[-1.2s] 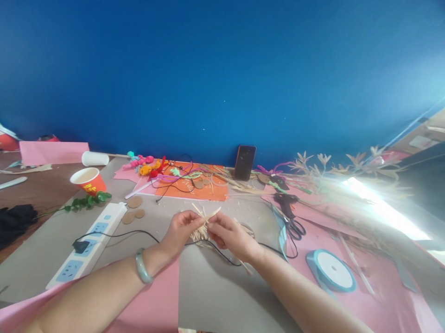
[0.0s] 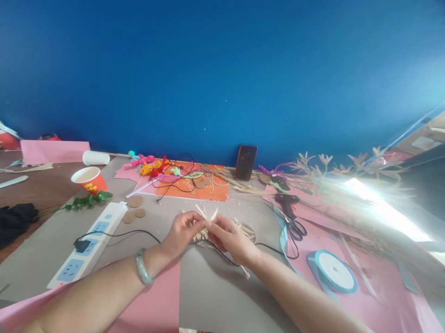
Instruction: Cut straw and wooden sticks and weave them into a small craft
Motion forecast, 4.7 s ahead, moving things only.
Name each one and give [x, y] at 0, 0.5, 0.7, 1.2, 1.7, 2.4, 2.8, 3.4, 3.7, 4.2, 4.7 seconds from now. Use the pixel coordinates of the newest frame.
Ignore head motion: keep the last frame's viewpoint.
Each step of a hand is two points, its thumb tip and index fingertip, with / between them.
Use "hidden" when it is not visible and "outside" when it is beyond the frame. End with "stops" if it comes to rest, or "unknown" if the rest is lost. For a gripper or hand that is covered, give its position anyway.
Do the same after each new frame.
long thin wooden stick: [223, 240] [232, 235] [240, 228] [228, 235] [227, 239] [225, 241] [236, 230] [245, 216] [223, 206] [218, 205] [224, 221]
left hand: [207, 221]/[204, 227] [204, 219]/[202, 223] [204, 218]/[201, 222] [204, 219]/[202, 224] [204, 219]/[203, 222] [206, 221]/[203, 227] [205, 220]/[203, 226] [200, 215]/[200, 215] [197, 212]/[199, 210] [197, 211]/[199, 210] [204, 219]/[204, 224]
right hand: [206, 221]/[212, 229] [221, 209]/[229, 221] [230, 201]/[236, 213] [216, 210]/[219, 221] [213, 216]/[216, 223] [210, 216]/[219, 229] [222, 205]/[225, 214] [244, 228]/[245, 227] [219, 215]/[218, 217] [210, 207]/[210, 209] [204, 210]/[209, 213]

